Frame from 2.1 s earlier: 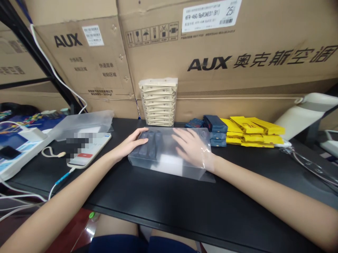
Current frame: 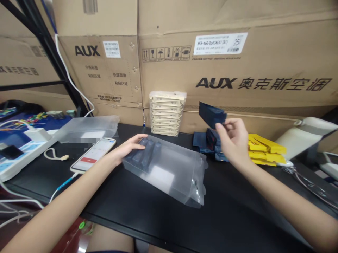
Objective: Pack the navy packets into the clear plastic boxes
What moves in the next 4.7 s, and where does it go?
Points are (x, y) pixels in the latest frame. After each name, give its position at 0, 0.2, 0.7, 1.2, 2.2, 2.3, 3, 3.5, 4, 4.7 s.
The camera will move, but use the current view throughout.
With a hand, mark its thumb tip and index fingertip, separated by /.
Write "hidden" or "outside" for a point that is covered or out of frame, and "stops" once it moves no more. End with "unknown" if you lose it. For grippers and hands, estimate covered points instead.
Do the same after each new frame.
clear plastic box: (165, 169) (168, 166) (178, 175) (177, 172) (179, 169) (180, 169) (186, 170) (191, 183) (192, 194) (190, 182)
navy packet: (212, 115) (212, 136) (223, 158) (226, 169) (207, 167) (204, 166) (201, 166) (185, 168) (172, 176) (175, 171)
left hand: (146, 147)/(149, 136) (148, 147)/(149, 137) (153, 157)/(152, 140) (153, 155)/(151, 141) (155, 153)/(152, 139) (155, 156)/(153, 139) (156, 152)/(155, 139) (160, 156)/(158, 140) (163, 160)/(161, 144) (161, 153)/(159, 142)
right hand: (216, 125)/(222, 126) (231, 136)/(228, 136) (229, 152)/(226, 141) (232, 160)/(228, 150) (219, 168)/(212, 160) (213, 171)/(208, 162) (207, 171)/(210, 169) (199, 188)/(187, 170) (193, 210)/(176, 191) (205, 171)/(196, 168)

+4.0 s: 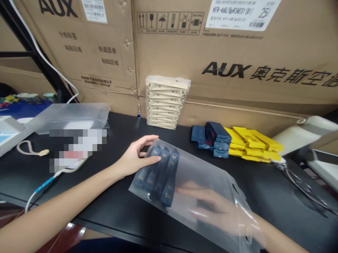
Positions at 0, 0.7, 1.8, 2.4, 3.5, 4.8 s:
clear plastic box: (190, 195) (188, 181) (173, 184) (175, 192) (174, 186) (159, 158)
navy packet: (170, 179) (173, 170) (158, 167) (159, 175) (159, 170) (149, 153)
navy packet: hidden hidden (200, 138) (200, 138) (227, 139) (216, 153)
left hand: (160, 158)/(159, 139) (158, 150)/(156, 136) (149, 145)/(151, 133) (150, 147)/(152, 138) (149, 142)/(150, 136) (146, 139)/(139, 128)
right hand: (191, 213)/(173, 192) (204, 170)/(195, 165) (206, 158)/(199, 146) (210, 155)/(204, 148) (238, 145)/(243, 145) (221, 150)/(224, 149)

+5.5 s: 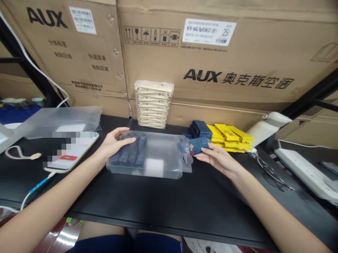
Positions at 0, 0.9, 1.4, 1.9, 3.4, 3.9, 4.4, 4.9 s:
clear plastic box: (149, 155) (153, 159) (157, 163) (161, 166) (183, 200) (183, 202) (177, 195) (151, 167)
navy packet: (140, 150) (142, 152) (144, 155) (148, 157) (158, 188) (158, 191) (153, 186) (133, 162)
navy packet: (197, 145) (188, 171) (183, 155) (177, 154) (169, 196) (169, 198) (164, 189) (142, 164)
left hand: (137, 138)/(131, 130) (138, 139)/(132, 130) (140, 142)/(135, 133) (142, 143)/(139, 134) (158, 173)/(156, 159) (159, 175)/(159, 161) (156, 166)/(156, 153) (138, 148)/(138, 136)
right hand: (200, 150)/(202, 148) (201, 181)/(194, 178) (195, 157)/(188, 159) (187, 156)/(183, 159) (173, 194)/(164, 162) (174, 205)/(164, 163) (177, 189)/(166, 160) (202, 151)/(204, 154)

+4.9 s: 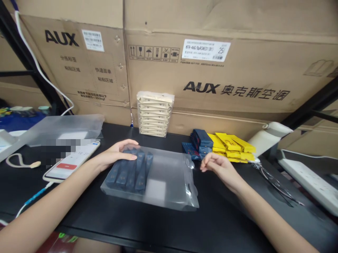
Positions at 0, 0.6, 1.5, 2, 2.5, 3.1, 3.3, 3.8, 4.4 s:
clear plastic box: (151, 178) (147, 162) (149, 163) (150, 165) (150, 165) (153, 165) (153, 164) (163, 179) (174, 191)
navy packet: (133, 172) (131, 157) (132, 159) (133, 161) (133, 161) (136, 162) (136, 162) (142, 173) (148, 185)
navy packet: (142, 174) (140, 158) (141, 159) (142, 161) (143, 162) (145, 162) (145, 162) (151, 174) (158, 187)
navy packet: (190, 150) (194, 159) (198, 157) (205, 154) (204, 163) (195, 170) (196, 173) (177, 175) (166, 191)
left hand: (138, 157)/(139, 145) (135, 145)/(130, 135) (136, 146)/(131, 136) (137, 148)/(133, 138) (137, 148)/(133, 138) (138, 149)/(133, 138) (138, 149)/(133, 139) (146, 157)/(141, 145) (155, 165)/(147, 152)
right hand: (203, 161)/(206, 165) (196, 168)/(196, 154) (212, 148)/(202, 149) (209, 153)/(210, 149) (209, 160)/(210, 157) (200, 176)/(200, 173) (204, 178)/(204, 175) (190, 184)/(180, 169) (182, 224)/(167, 180)

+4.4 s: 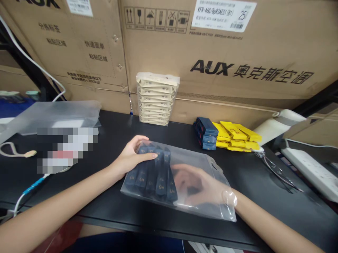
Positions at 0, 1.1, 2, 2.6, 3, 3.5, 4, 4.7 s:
clear plastic box: (177, 179) (173, 175) (170, 170) (170, 166) (170, 166) (164, 158) stops
navy packet: (152, 174) (149, 169) (148, 166) (148, 162) (148, 162) (145, 158) stops
navy packet: (162, 176) (160, 170) (159, 166) (158, 163) (158, 163) (154, 158) stops
navy packet: (170, 179) (169, 172) (168, 167) (167, 164) (167, 164) (162, 155) stops
navy packet: (208, 126) (208, 126) (208, 126) (208, 126) (208, 126) (216, 127) (216, 137) (213, 149)
left hand: (158, 154)/(149, 141) (154, 151)/(147, 138) (151, 144)/(145, 135) unknown
right hand: (186, 210)/(170, 169) (205, 161)/(192, 158) (203, 145)/(210, 127) (203, 139)/(209, 124) (203, 139)/(206, 128) (214, 138)/(219, 133) (223, 138)/(229, 131) (214, 139)/(211, 137)

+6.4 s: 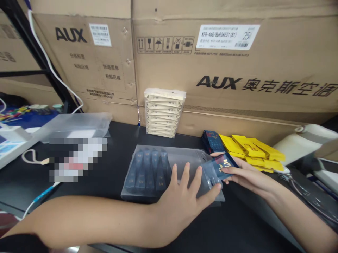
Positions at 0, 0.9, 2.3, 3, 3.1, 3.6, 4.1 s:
clear plastic box: (172, 174) (176, 176) (188, 192) (185, 180) stops
navy packet: (149, 170) (152, 168) (164, 170) (162, 166) stops
navy packet: (160, 171) (162, 169) (175, 175) (171, 168) stops
navy packet: (167, 168) (171, 167) (183, 179) (178, 168) stops
navy packet: (218, 169) (206, 182) (188, 178) (182, 168) stops
left hand: (201, 201)/(220, 185) (205, 209)/(224, 193) (220, 242)/(239, 228) (217, 232)/(232, 223) (215, 229)/(230, 222) (215, 229)/(232, 221) (215, 226)/(230, 216)
right hand: (219, 169)/(211, 156) (218, 193)/(198, 171) (199, 187)/(192, 165) (204, 187)/(193, 168) (201, 187)/(191, 170) (202, 196)/(191, 176) (199, 192)/(190, 177)

